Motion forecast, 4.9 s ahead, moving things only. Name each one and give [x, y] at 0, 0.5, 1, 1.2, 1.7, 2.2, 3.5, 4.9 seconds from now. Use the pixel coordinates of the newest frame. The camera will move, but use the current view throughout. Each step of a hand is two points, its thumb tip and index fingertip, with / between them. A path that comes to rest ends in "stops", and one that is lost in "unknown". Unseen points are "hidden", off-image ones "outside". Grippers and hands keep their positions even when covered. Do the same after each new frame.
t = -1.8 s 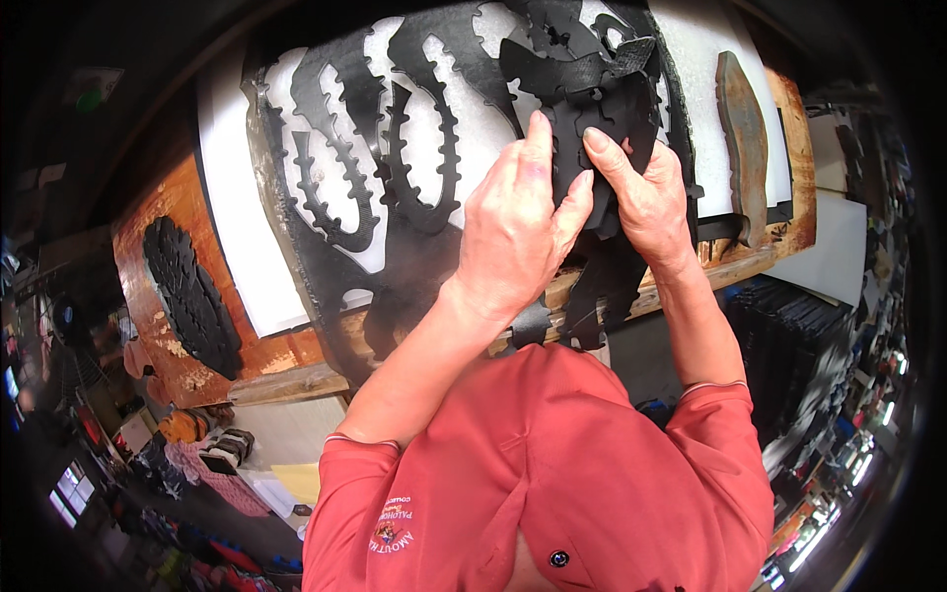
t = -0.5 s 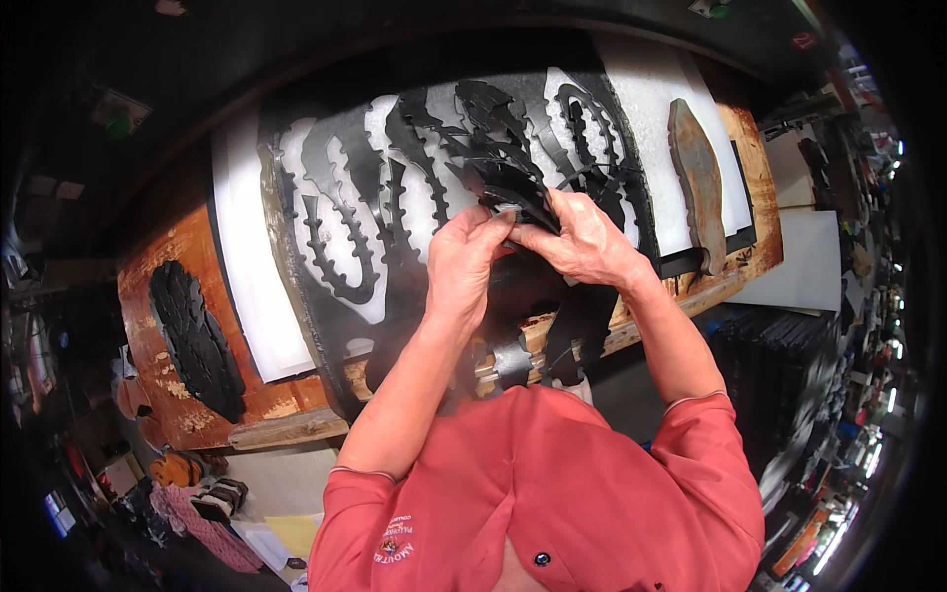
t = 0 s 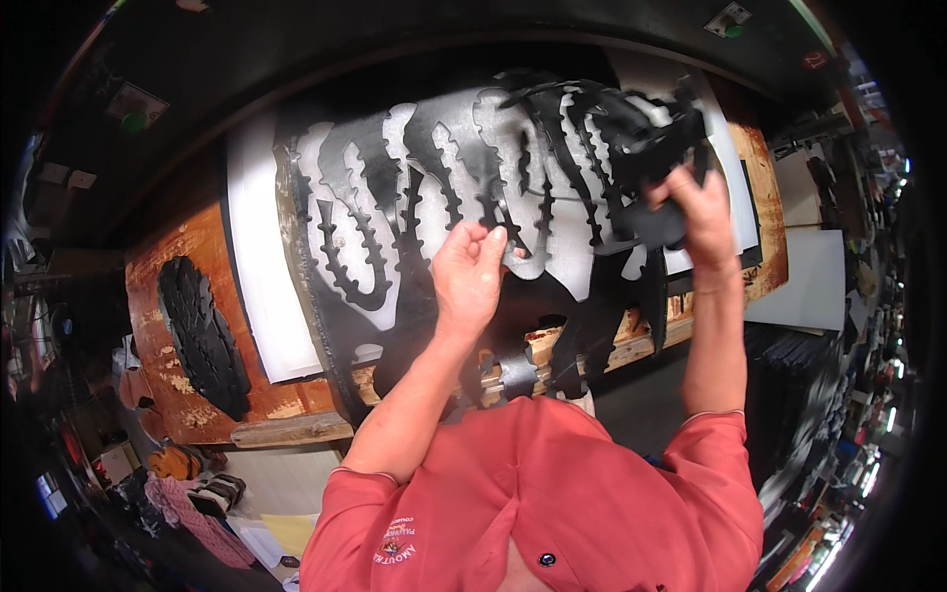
bunch of black cut-out pieces: [648, 155] [726, 148] [448, 257] [468, 271] [482, 275] [342, 290] [193, 326] [191, 338]
leaf-shaped metal cutting die: [706, 199] [706, 199] [706, 199] [706, 199] [706, 199] [706, 199] [706, 199] [695, 169]
left hand: [502, 231]/[501, 241] [513, 256]/[484, 218] [457, 301]/[486, 304] [439, 318]/[470, 308] [480, 336]/[489, 326] [337, 330]/[339, 304] [195, 361]/[179, 365] [531, 175]/[469, 144]
right hand: [663, 170]/[660, 183] [722, 172]/[711, 193] [484, 360]/[478, 312] [519, 364]/[527, 334] [500, 331]/[501, 327] [376, 359]/[334, 294] [365, 304]/[345, 295] [673, 173]/[713, 159]

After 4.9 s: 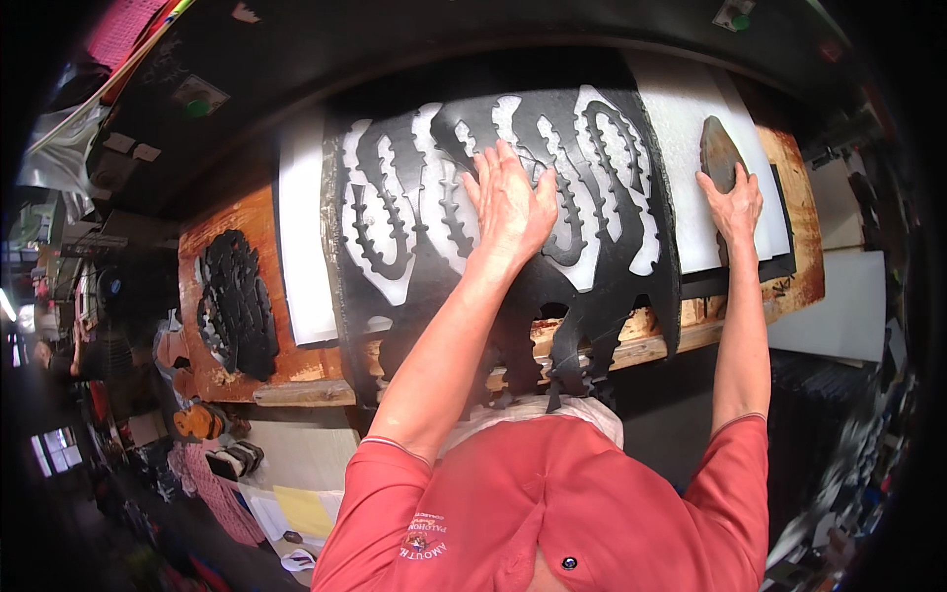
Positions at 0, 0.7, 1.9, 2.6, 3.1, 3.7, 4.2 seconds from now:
leaf-shaped metal cutting die: [724, 175] [723, 188] [517, 187] [442, 189] [430, 191] [430, 194] [456, 199]
large black sheet with cut-out holes: [500, 215] [506, 216] [492, 235] [499, 252] stops
wooden sliding press table with white cutting board: [496, 237] [496, 237] [496, 237] [496, 237] [496, 237] [496, 237] [497, 273]
left hand: [546, 170]/[491, 142] [510, 242]/[497, 243] [354, 240]/[344, 216] [357, 242]/[343, 215] [362, 221]/[350, 194] [353, 212]/[342, 186] [458, 351]/[459, 355]
right hand: [699, 178]/[740, 163] [703, 181]/[738, 157] [518, 233]/[509, 142] [488, 211]/[501, 151] [500, 255]/[493, 187] [505, 257]/[509, 191] [546, 220]/[551, 197]

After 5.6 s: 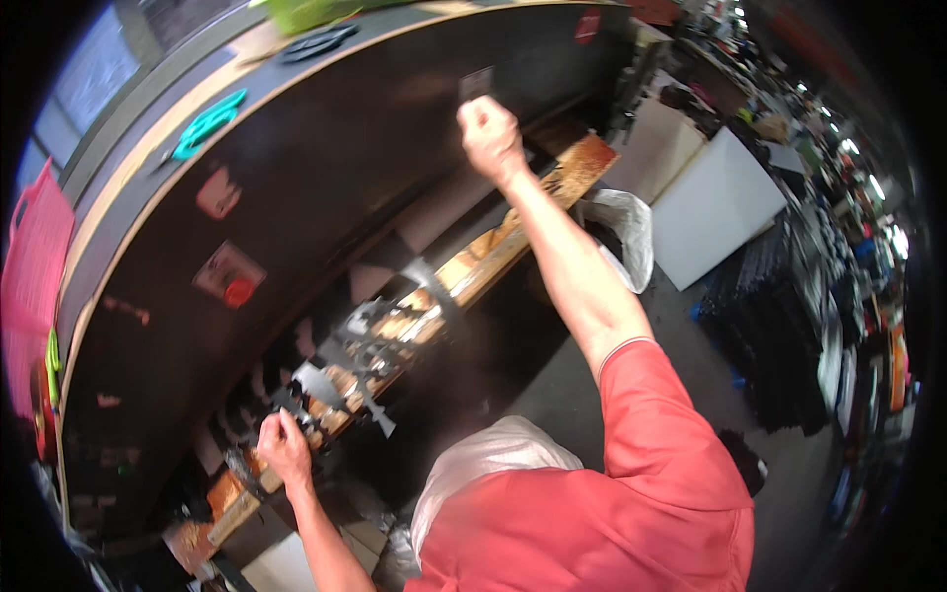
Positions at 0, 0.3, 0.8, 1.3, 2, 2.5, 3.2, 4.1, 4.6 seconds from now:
leaf-shaped metal cutting die: hidden hidden hidden [281, 306] [237, 315] [227, 286] [221, 267] [292, 258] [300, 257]
wooden sliding press table with white cutting board: [377, 340] [375, 316] [377, 311] [350, 363] [338, 358] stops
left hand: [281, 412]/[285, 422] [270, 410]/[278, 428] [279, 412]/[277, 426] [319, 419]/[318, 434] [237, 361]/[215, 351] [213, 341]/[207, 341] [198, 335]/[212, 346] [240, 298]/[231, 283] [241, 299]/[235, 277]
right hand: [462, 111]/[467, 124] [423, 262]/[437, 270] [415, 273]/[427, 278] [435, 243]/[440, 250] [246, 343]/[221, 299] [237, 312]/[223, 266] [232, 299]/[222, 243] [313, 280]/[278, 248] [374, 262]/[358, 209]

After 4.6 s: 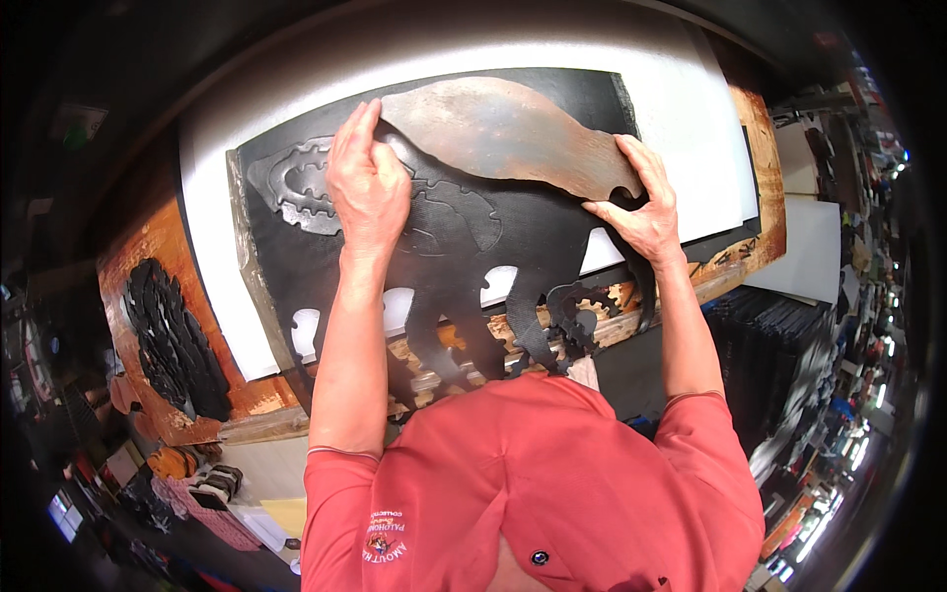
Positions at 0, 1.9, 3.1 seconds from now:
wooden sliding press table with white cutting board: [444, 237] [486, 225] [466, 193]
left hand: [373, 144]/[375, 103] [446, 320]/[438, 330] [430, 310]/[422, 329]
right hand: [589, 205]/[617, 138] [656, 242]/[653, 244] [483, 197]/[515, 128]

